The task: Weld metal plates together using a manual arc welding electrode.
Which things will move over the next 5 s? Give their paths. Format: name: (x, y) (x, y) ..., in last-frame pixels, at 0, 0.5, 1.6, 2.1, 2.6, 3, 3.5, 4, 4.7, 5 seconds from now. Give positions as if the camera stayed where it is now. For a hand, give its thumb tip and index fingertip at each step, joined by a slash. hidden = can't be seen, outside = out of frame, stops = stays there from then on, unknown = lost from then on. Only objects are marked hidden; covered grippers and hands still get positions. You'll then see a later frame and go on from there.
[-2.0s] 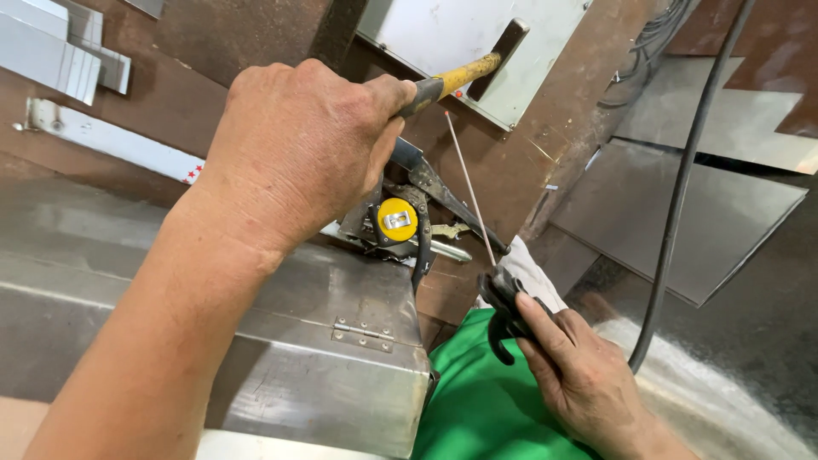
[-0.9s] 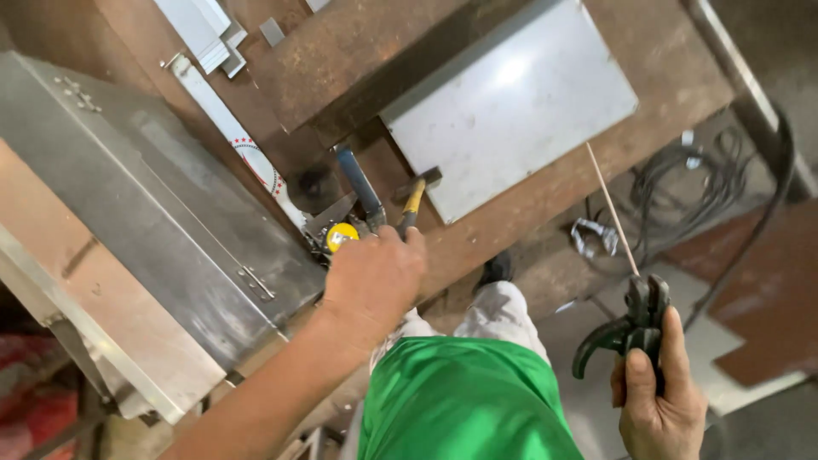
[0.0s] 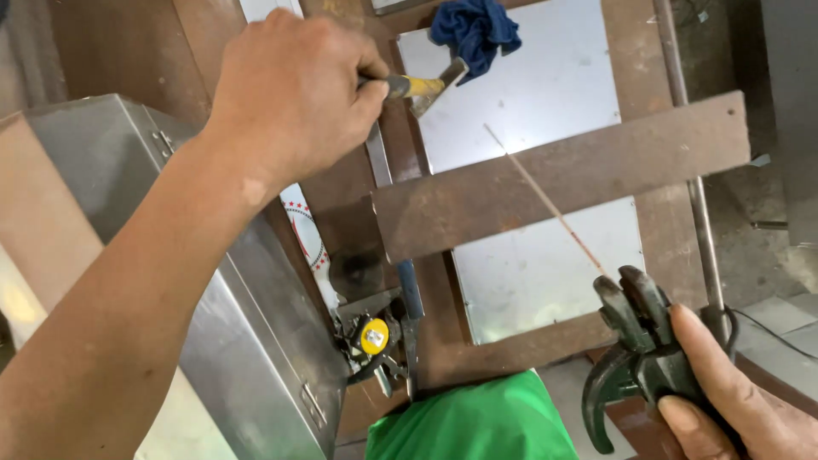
hammer with yellow and black handle: (412, 87) (428, 91) hidden hidden hidden hidden hidden hidden hidden hidden
black electrode holder with welding rod: (654, 358) (549, 265) (497, 283) (495, 282) (499, 283) (499, 282) (499, 278) (500, 279) (502, 282) (510, 289)
left hand: (371, 87)/(374, 80) (412, 80)/(395, 89) (421, 73)/(428, 74) (422, 76)/(431, 73) (426, 77)/(436, 76) (421, 76)/(433, 69) (421, 77)/(432, 73) (424, 86)/(432, 84) (424, 78)/(432, 76) (423, 71)/(434, 72)
right hand: (674, 394)/(693, 325) (572, 299)/(553, 232) (525, 333)/(502, 278) (524, 329)/(501, 276) (528, 326)/(507, 275) (528, 330)/(505, 272) (524, 325)/(502, 265) (524, 326)/(505, 263) (530, 326)/(510, 265) (543, 335)/(525, 274)

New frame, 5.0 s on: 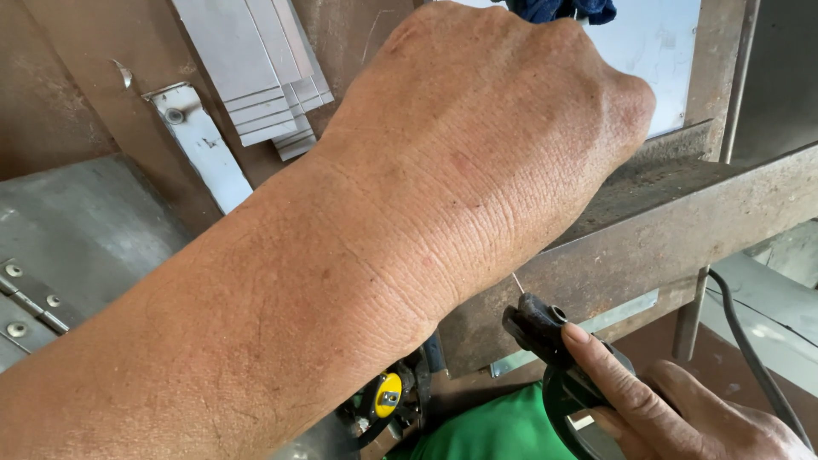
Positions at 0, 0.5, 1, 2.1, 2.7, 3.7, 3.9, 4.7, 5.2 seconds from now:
black electrode holder with welding rod: (566, 360) (571, 362) (568, 360) (582, 339) (547, 278) (554, 291) (555, 291) (562, 286) (566, 282)
left hand: (562, 135)/(574, 134) (547, 142)/(564, 138) (564, 161)/(556, 146) (414, 30)/(425, 32) (415, 17)/(424, 32) (419, 27)/(431, 44) (423, 26)/(429, 45) (415, 18)/(428, 35) (416, 9)/(428, 21)
right hand: (617, 430)/(586, 344) (615, 428)/(591, 341) (615, 429)/(588, 337) (611, 401)/(604, 316) (573, 338)/(572, 249) (578, 348)/(578, 259) (576, 348)/(579, 263) (584, 339)/(588, 258) (590, 337)/(595, 254)

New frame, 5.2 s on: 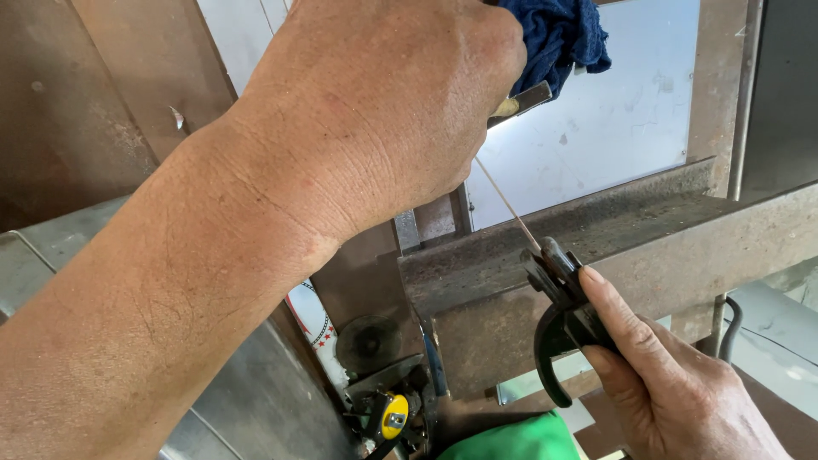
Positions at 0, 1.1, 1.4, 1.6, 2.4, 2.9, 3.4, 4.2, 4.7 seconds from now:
hammer with yellow and black handle: (507, 107) (511, 106) (510, 106) (508, 104) (511, 105) (508, 105) (513, 103) (552, 146) (531, 236)
black electrode holder with welding rod: (570, 307) (566, 315) (567, 315) (563, 314) (566, 319) (565, 318) (565, 318) (712, 411) outside
left hand: (429, 69)/(439, 77) (427, 82)/(436, 93) (423, 84)/(438, 96) (431, 79)/(447, 89) (432, 79)/(445, 90) (434, 91)/(453, 87) (438, 92)/(447, 100) (503, 175)/(477, 165) (501, 276)/(480, 250)
right hand: (593, 361)/(598, 281) (582, 365)/(585, 286) (585, 365)/(588, 288) (583, 366)/(587, 288) (588, 363)/(591, 290) (588, 362)/(590, 287) (584, 360)/(591, 286) (721, 442)/(771, 372) outside

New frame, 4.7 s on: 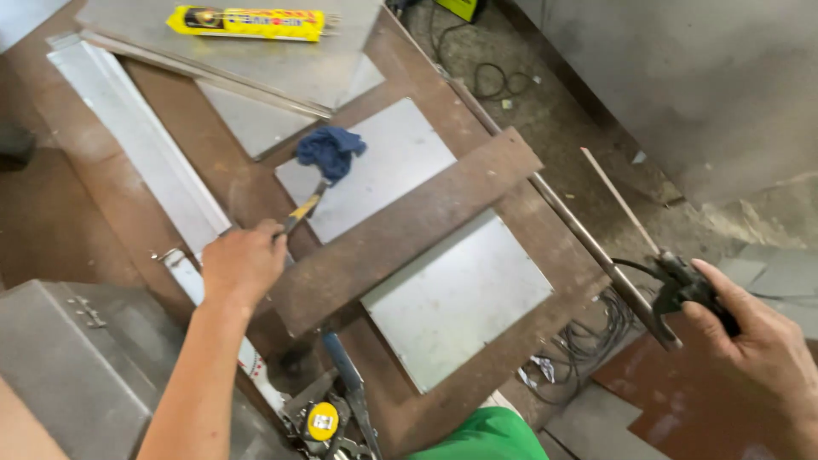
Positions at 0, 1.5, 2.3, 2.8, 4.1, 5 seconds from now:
hammer with yellow and black handle: (297, 216) (461, 324) (552, 286) (536, 262) (526, 270) (518, 282)
black electrode holder with welding rod: (690, 291) (761, 323) (691, 429) outside (587, 442) (579, 436)
left hand: (284, 238)/(277, 233) (430, 367)/(420, 358) (553, 277)/(539, 273) (567, 269)/(542, 287) (552, 280)/(525, 295) (547, 286)/(523, 303)
right hand: (690, 313)/(706, 267) (738, 328)/(750, 324) outside/(718, 389) outside/(661, 449) (575, 455)/(603, 420) (566, 447)/(591, 410)

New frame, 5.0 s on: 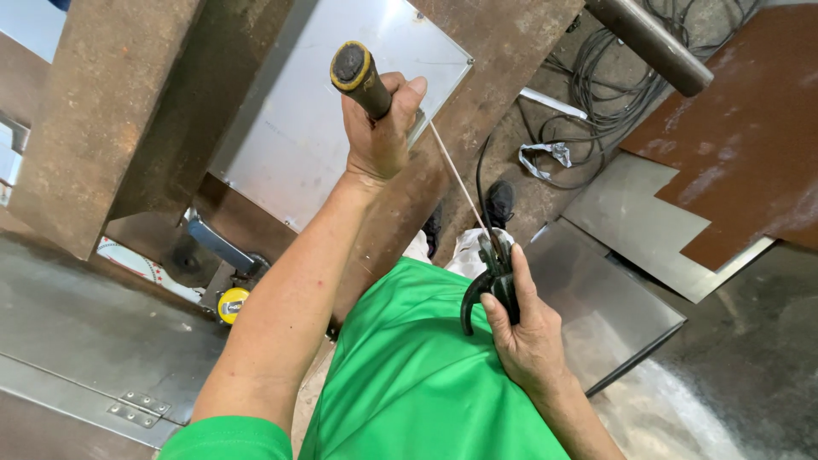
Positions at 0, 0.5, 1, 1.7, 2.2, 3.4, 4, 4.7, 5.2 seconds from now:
hammer with yellow and black handle: (371, 93) (370, 93) (374, 96) (375, 99) (371, 81) (277, 220) (281, 222) stops
black electrode holder with welding rod: (501, 281) (500, 279) (500, 279) (508, 283) (523, 305) (416, 381) (412, 368) stops
left hand: (419, 85)/(393, 125) (420, 85)/(392, 126) (421, 87)/(395, 126) (421, 91)/(394, 124) (419, 79)/(392, 121) (326, 222)/(305, 242) (325, 218)/(309, 243) stops
right hand: (483, 297)/(519, 246) (483, 295)/(518, 245) (483, 293)/(518, 242) (494, 299)/(534, 251) (510, 317)/(546, 266) (405, 396)/(437, 353) (400, 386)/(430, 342) stops

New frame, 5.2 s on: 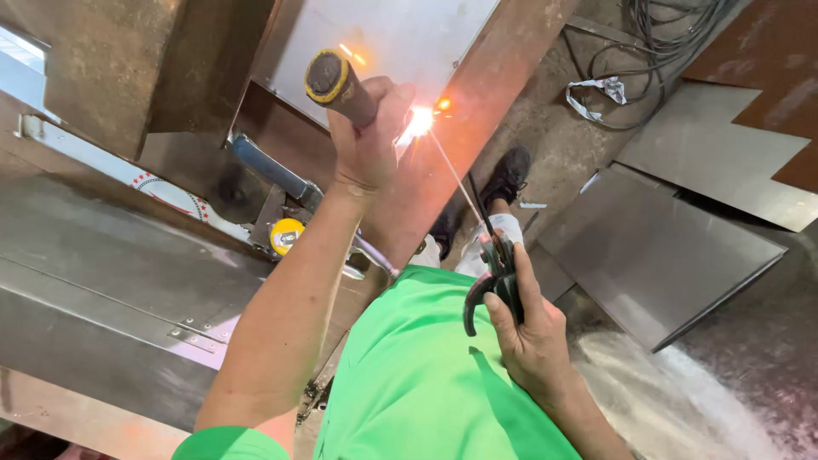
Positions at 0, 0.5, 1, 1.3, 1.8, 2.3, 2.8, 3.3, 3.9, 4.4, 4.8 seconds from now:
hammer with yellow and black handle: (351, 100) (349, 97) (349, 104) (341, 105) (322, 115) (391, 168) outside outside outside outside outside
black electrode holder with welding rod: (501, 279) (512, 283) (529, 276) (711, 231) outside hidden hidden hidden hidden hidden outside
left hand: (405, 90)/(386, 127) (403, 89)/(381, 129) (405, 91)/(387, 130) (401, 104)/(393, 94) (359, 86)/(359, 128) (341, 143)/(347, 146) outside outside outside outside outside
right hand: (490, 297)/(522, 243) (501, 300)/(538, 249) (516, 294)/(557, 245) (689, 242)/(778, 201) outside unknown

